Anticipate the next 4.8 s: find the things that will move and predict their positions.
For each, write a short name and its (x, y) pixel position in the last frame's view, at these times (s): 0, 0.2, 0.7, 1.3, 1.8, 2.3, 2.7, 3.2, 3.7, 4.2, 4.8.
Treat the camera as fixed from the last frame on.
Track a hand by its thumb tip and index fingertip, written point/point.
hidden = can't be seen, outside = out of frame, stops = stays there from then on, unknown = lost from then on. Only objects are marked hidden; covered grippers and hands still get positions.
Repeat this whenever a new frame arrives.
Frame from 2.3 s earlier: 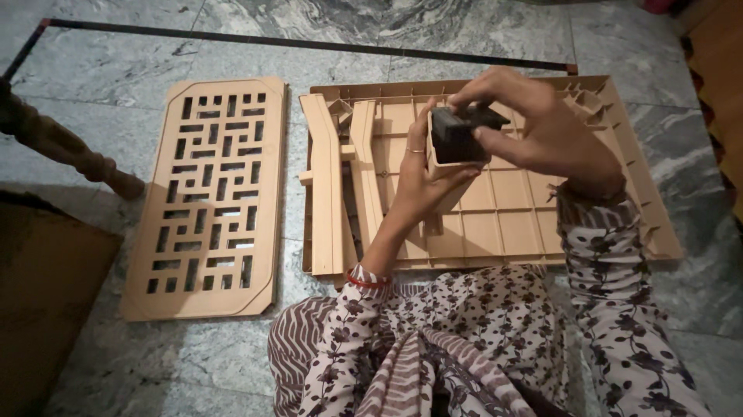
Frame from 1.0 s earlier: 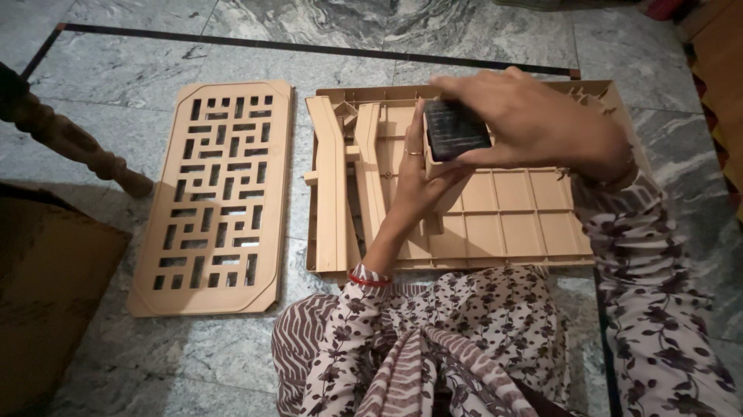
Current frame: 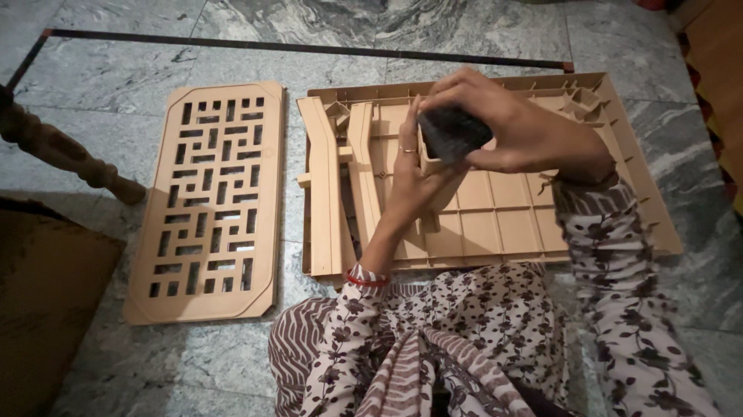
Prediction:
black square foot cap: (454, 133) (479, 103) (525, 141) (526, 127) (514, 106) (466, 118) (460, 123) (452, 122) (446, 128) (449, 124) (490, 90)
beige hollow plastic table leg: (439, 189) (440, 179) (426, 177) (432, 177) (436, 179) (441, 186) (440, 191) (437, 191) (436, 190) (437, 189) (432, 179)
left hand: (468, 165)/(417, 97) (468, 167)/(415, 97) (447, 156)/(395, 93) (455, 160)/(402, 95) (461, 164)/(409, 96) (468, 167)/(425, 104) (471, 169)/(431, 107) (465, 164)/(419, 103) (461, 162)/(411, 100) (464, 164)/(411, 99) (456, 164)/(403, 98)
right hand: (453, 158)/(425, 105) (475, 147)/(476, 61) (577, 144)/(521, 108) (588, 115)/(532, 102) (547, 104)/(524, 92) (480, 109)/(483, 93) (461, 140)/(479, 84) (442, 159)/(460, 96) (442, 158)/(457, 107) (462, 148)/(464, 108) (539, 96)/(505, 77)

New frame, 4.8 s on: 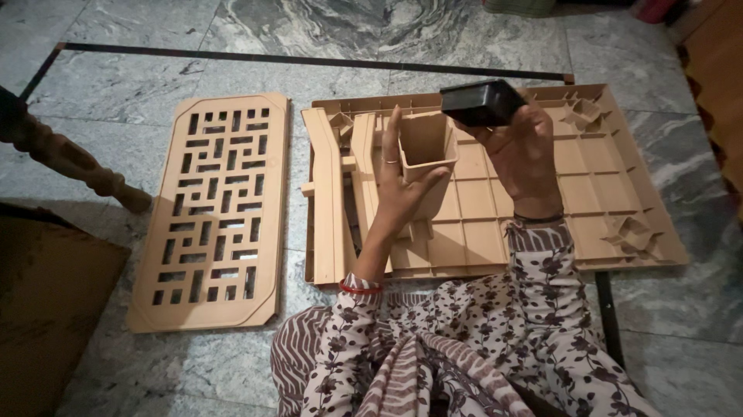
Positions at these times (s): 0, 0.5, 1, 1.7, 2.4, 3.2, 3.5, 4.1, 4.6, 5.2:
black square foot cap: (479, 103) (479, 108) (506, 124) (433, 133) (437, 129) (441, 132) (443, 137) (447, 144) (442, 153) (430, 158)
beige hollow plastic table leg: (427, 189) (430, 191) (434, 194) (428, 193) (432, 192) (434, 194) (431, 198) (427, 193) (427, 203) (413, 208)
left hand: (450, 173)/(396, 111) (452, 174)/(401, 112) (459, 179)/(409, 114) (447, 171)/(396, 112) (450, 167)/(402, 107) (452, 171)/(405, 109) (444, 172)/(401, 111) (279, 280)/(232, 256) (254, 298)/(211, 270) (291, 288)/(243, 253)
right hand: (526, 108)/(494, 90) (478, 135)/(511, 115) (491, 138)/(587, 172) (463, 178)/(481, 121) outside (545, 232)/(576, 165) (427, 175)/(443, 112) (433, 174)/(447, 127) (429, 191)/(445, 139) (419, 192)/(434, 141)

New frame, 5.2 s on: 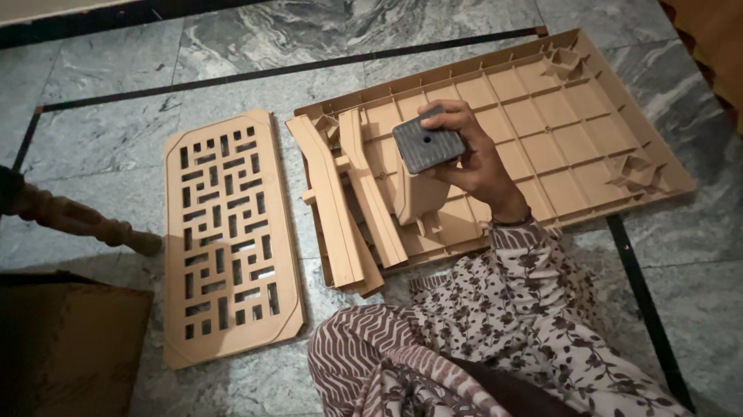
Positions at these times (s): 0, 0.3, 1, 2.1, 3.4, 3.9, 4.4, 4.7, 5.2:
black square foot cap: (427, 142) (423, 144) (445, 147) (441, 133) (452, 129) (440, 136) (445, 136) (445, 130) (376, 116)
beige hollow plastic table leg: (420, 195) (420, 193) (441, 198) (442, 182) (447, 182) (442, 188) (445, 187) (443, 181) (402, 175)
left hand: (315, 298)/(261, 273) (369, 259)/(310, 219) (470, 176)/(396, 131) (469, 169)/(390, 117) (478, 170)/(403, 113) (468, 170)/(401, 116) (470, 171)/(407, 110) (472, 172)/(405, 106) (418, 153)/(340, 102)
right hand: (422, 178)/(428, 126) (420, 182)/(422, 129) (452, 178)/(438, 120) (449, 153)/(428, 117) (467, 138)/(455, 108) (456, 150)/(438, 126) (449, 160)/(440, 130) (493, 164)/(501, 110) (434, 251)/(438, 241)

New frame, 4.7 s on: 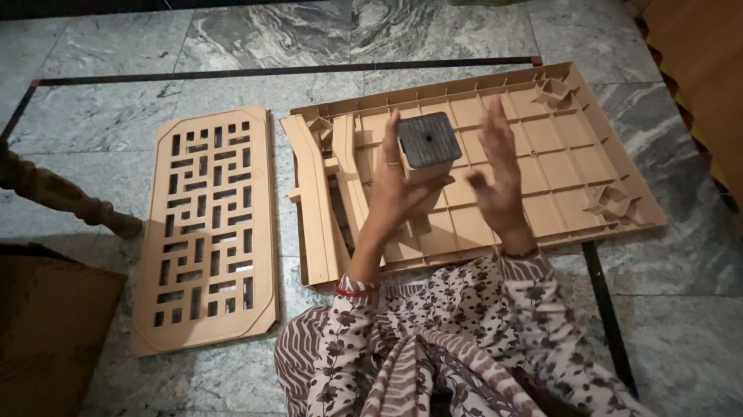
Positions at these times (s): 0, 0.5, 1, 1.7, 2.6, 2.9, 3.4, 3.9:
black square foot cap: (428, 139) (362, 119) (374, 106) (378, 110) (403, 194) (389, 185) (404, 173) (403, 174)
beige hollow plastic table leg: (423, 189) (383, 179) (388, 170) (385, 179) (398, 230) (393, 225) stops
left hand: (452, 182)/(391, 111) (401, 159)/(327, 103) (411, 148)/(337, 87) (411, 151)/(338, 89) (424, 223)/(367, 160) (414, 221)/(355, 155) (422, 216)/(368, 150) (418, 216)/(365, 153)
right hand: (471, 176)/(483, 124) (415, 258)/(421, 248) (416, 274)/(423, 253) (408, 131)/(409, 89) (401, 233)/(370, 174) (384, 224)/(371, 149) (391, 212)/(386, 159) (393, 209)/(388, 161)

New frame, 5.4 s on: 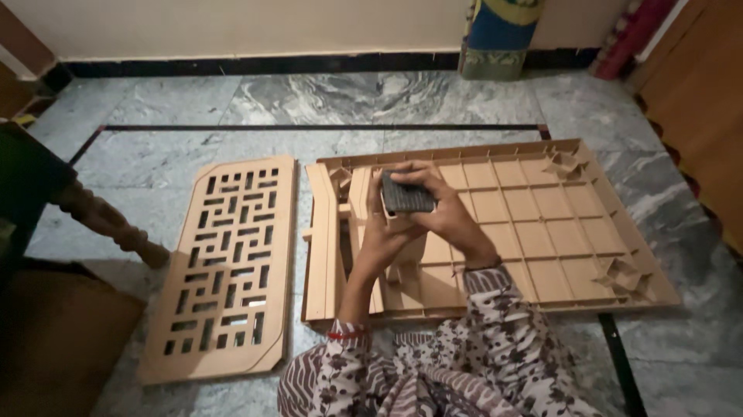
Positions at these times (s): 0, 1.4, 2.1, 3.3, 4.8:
black square foot cap: (407, 192) (416, 165) (419, 175) (422, 174) (422, 166)
beige hollow plastic table leg: (406, 241) (410, 225) (415, 231) (420, 228) (418, 225)
left hand: (425, 228)/(378, 172) (433, 205)/(383, 149) (439, 210)/(392, 154) (444, 208)/(395, 155) (430, 199)/(393, 148)
right hand: (400, 218)/(392, 180) (407, 192)/(403, 150) (411, 203)/(400, 166) (418, 207)/(402, 176) (424, 183)/(417, 167)

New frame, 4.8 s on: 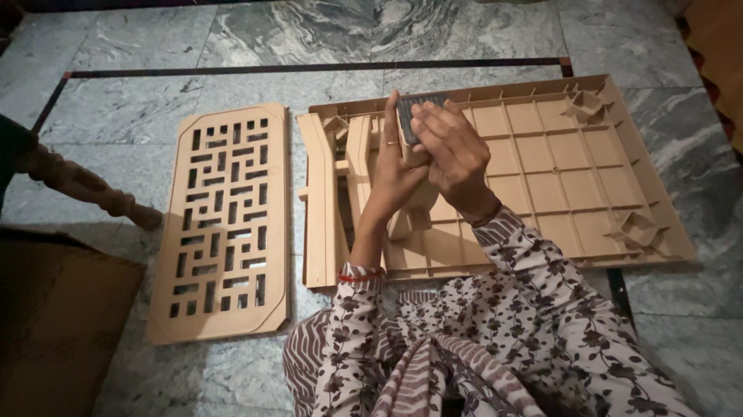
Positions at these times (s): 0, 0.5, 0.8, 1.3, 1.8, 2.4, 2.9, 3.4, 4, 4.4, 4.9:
black square foot cap: (423, 117) (412, 120) (425, 101) (484, 80) (506, 85) (518, 114) (485, 128) (425, 107) (431, 115) (424, 113) (428, 104)
beige hollow plastic table leg: (418, 185) (410, 185) (419, 184) (416, 183) (411, 184) (392, 169) (395, 172) (421, 171) (431, 183) (423, 178) (422, 183)
left hand: (432, 154)/(389, 95) (437, 160)/(375, 94) (448, 176)/(389, 102) (443, 172)/(383, 103) (438, 175)/(376, 105) (398, 159)/(390, 95) (395, 163)/(406, 117) (445, 162)/(405, 99) (457, 164)/(413, 112) (448, 163)/(397, 108) (444, 174)/(398, 111)
right hand: (425, 138)/(417, 118) (417, 149)/(403, 94) (439, 105)/(421, 85) (513, 78)/(469, 41) (555, 61)/(472, 74) (541, 144)/(537, 73) (502, 152)/(492, 96) (411, 135)/(412, 68) (405, 128)/(439, 95) (402, 142)/(423, 72) (420, 126)/(424, 62)

